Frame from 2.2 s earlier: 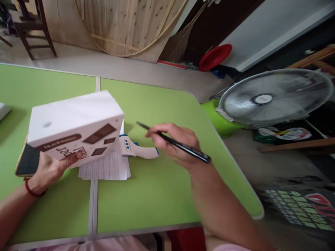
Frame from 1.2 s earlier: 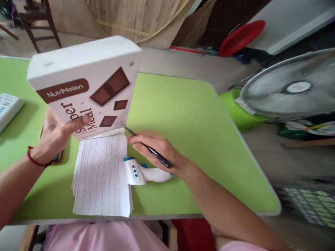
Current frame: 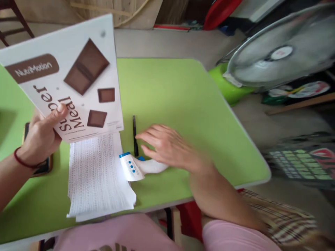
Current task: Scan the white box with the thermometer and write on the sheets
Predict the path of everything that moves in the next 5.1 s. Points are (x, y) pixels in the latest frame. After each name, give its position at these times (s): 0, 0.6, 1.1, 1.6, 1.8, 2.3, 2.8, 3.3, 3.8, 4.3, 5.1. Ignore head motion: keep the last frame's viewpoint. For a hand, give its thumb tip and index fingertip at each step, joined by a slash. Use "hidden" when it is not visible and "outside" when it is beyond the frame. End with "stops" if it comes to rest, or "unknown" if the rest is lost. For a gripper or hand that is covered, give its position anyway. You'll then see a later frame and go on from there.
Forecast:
white NutriMotion box: (71, 82) (99, 114) (99, 113) (101, 114) (96, 113) (96, 125) (95, 125) (95, 126) (96, 125) (84, 106) (89, 108)
white and blue infrared thermometer: (140, 167) (144, 152) (150, 128) (124, 156) (121, 166) (120, 169) (115, 173) (115, 175) (116, 175) (124, 178) (124, 179)
left hand: (70, 106)/(69, 95) (85, 125)/(78, 107) (93, 135)/(80, 110) (92, 136)/(81, 114) (90, 134)/(79, 113) (87, 145)/(80, 125) (87, 148)/(83, 133) (87, 149)/(83, 130) (89, 150)/(81, 128) (84, 141)/(76, 125) (108, 175)/(114, 155)

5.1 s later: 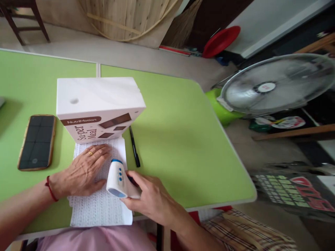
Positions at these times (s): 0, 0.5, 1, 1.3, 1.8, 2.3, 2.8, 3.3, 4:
black pen: (135, 147) (135, 147) (161, 155) (149, 192) (170, 148) (153, 138) (153, 148) (150, 146) (148, 148)
white and blue infrared thermometer: (121, 183) (129, 184) (129, 184) (126, 180) (147, 138) (137, 131) (141, 128) stops
left hand: (106, 178)/(115, 158) (107, 185)/(118, 157) (112, 192)/(121, 156) (111, 195)/(120, 155) (118, 209)/(125, 158) (118, 209)/(125, 159) (120, 208)/(128, 159) stops
right hand: (122, 196)/(121, 181) (132, 147)/(133, 143) (145, 151)/(145, 145) (132, 185)/(135, 183) (150, 147)/(153, 144) (138, 137)/(141, 133) (130, 145)/(129, 144) (130, 140)/(132, 143) (128, 141)/(129, 144)

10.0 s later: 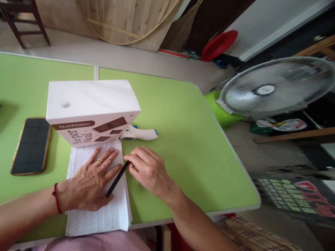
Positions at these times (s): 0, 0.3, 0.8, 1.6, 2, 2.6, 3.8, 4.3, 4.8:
white NutriMotion box: (93, 113) (93, 113) (92, 113) (103, 127) (100, 123) (101, 121) (105, 122) stops
black pen: (118, 178) (114, 174) (117, 180) (103, 180) stops
white and blue infrared thermometer: (139, 133) (139, 133) (139, 133) (146, 132) (148, 124) (121, 165) (119, 167) stops
left hand: (111, 194)/(122, 165) (94, 170)/(112, 165) (91, 137)/(70, 108) (92, 143)/(83, 127) (88, 136)/(79, 117) (92, 138)/(86, 126) (95, 141)/(82, 117) stops
right hand: (133, 158)/(125, 162) (132, 165)/(126, 169) (120, 170)/(124, 169) (136, 146)/(131, 139) (143, 136)/(148, 124) (113, 179)/(117, 172) (111, 182)/(113, 181) (111, 183)/(108, 177) (114, 182)/(106, 168)

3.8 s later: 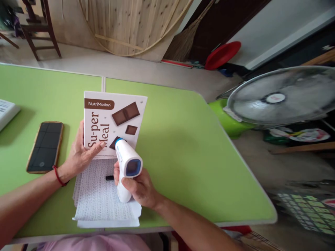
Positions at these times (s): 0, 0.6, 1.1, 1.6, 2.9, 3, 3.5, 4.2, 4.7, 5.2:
white NutriMotion box: (113, 125) (113, 126) (114, 125) (114, 125) (98, 105) stops
black pen: (111, 178) (111, 178) (111, 178) (111, 178) (129, 177) (129, 176) (160, 159) (158, 160) stops
white and blue infrared thermometer: (127, 167) (127, 167) (128, 167) (130, 166) (152, 139) stops
right hand: (120, 180)/(120, 180) (120, 180)/(117, 176) (122, 180)/(115, 168) (126, 181)/(119, 167) (139, 173)/(140, 178) (140, 172)/(141, 177) (145, 155)/(139, 153) (134, 151)/(135, 152) stops

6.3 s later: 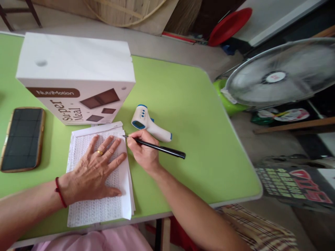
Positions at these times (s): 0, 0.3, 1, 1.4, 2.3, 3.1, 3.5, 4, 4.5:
black pen: (155, 146) (154, 147) (156, 145) (158, 146) (155, 146) (129, 156) (127, 153) stops
left hand: (120, 192)/(125, 154) (121, 192)/(126, 154) (122, 192)/(125, 154) (122, 192)/(126, 154) (122, 192)/(126, 154) (107, 196)/(113, 159) (104, 196)/(112, 159) (100, 214)/(109, 171) unknown
right hand: (129, 138)/(130, 140) (129, 137)/(130, 140) (131, 136)/(132, 140) (133, 136)/(134, 141) (130, 136)/(131, 140) (142, 143)/(135, 145) (142, 145)/(136, 146) (107, 190)/(113, 181) (105, 200)/(112, 181)

